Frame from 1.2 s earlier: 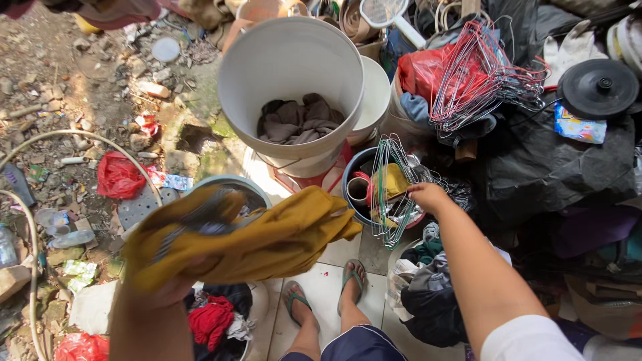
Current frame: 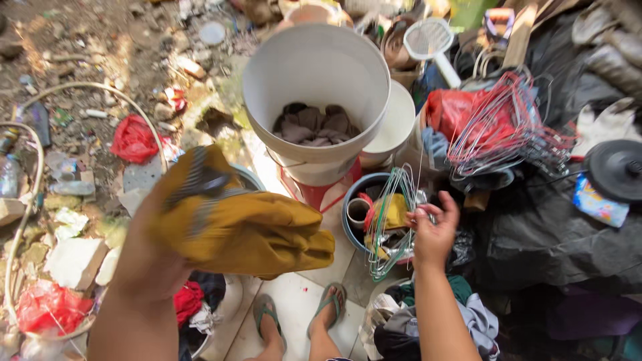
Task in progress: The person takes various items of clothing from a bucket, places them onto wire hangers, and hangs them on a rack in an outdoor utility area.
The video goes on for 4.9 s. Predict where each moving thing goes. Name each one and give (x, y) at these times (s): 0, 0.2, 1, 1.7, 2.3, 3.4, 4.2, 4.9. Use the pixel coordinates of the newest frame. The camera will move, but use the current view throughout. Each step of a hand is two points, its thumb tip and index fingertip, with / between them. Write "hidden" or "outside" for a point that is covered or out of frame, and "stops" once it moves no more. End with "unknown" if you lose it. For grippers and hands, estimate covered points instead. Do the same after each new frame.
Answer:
mustard yellow shirt: (239, 223) (266, 206) (153, 148) (192, 165) (101, 132) outside outside outside
wire hanger: (416, 206) (436, 170) outside hidden hidden hidden hidden hidden
left hand: (199, 208)/(211, 170) (171, 245)/(177, 166) outside outside unknown
right hand: (417, 210)/(441, 195) (432, 168)/(448, 152) outside (33, 247)/(26, 229) unknown

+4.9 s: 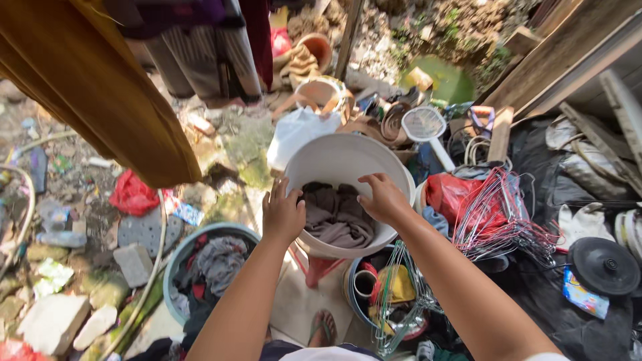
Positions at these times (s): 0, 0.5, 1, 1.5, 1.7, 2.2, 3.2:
black and grey garment: (319, 189) (319, 189) (310, 191) (324, 175) (343, 165) (354, 163) (350, 158)
left hand: (303, 202)/(299, 192) (300, 217)/(300, 189) (302, 205)/(306, 172) (311, 217)/(304, 196) (284, 225)/(286, 215) (310, 195)/(277, 142) (342, 105)/(345, 97)
right hand: (361, 200)/(362, 181) (322, 236)/(318, 194) (316, 207)/(315, 182) (329, 189)/(340, 186) (355, 174)/(358, 173) (410, 126)/(405, 119) (394, 162)/(385, 153)

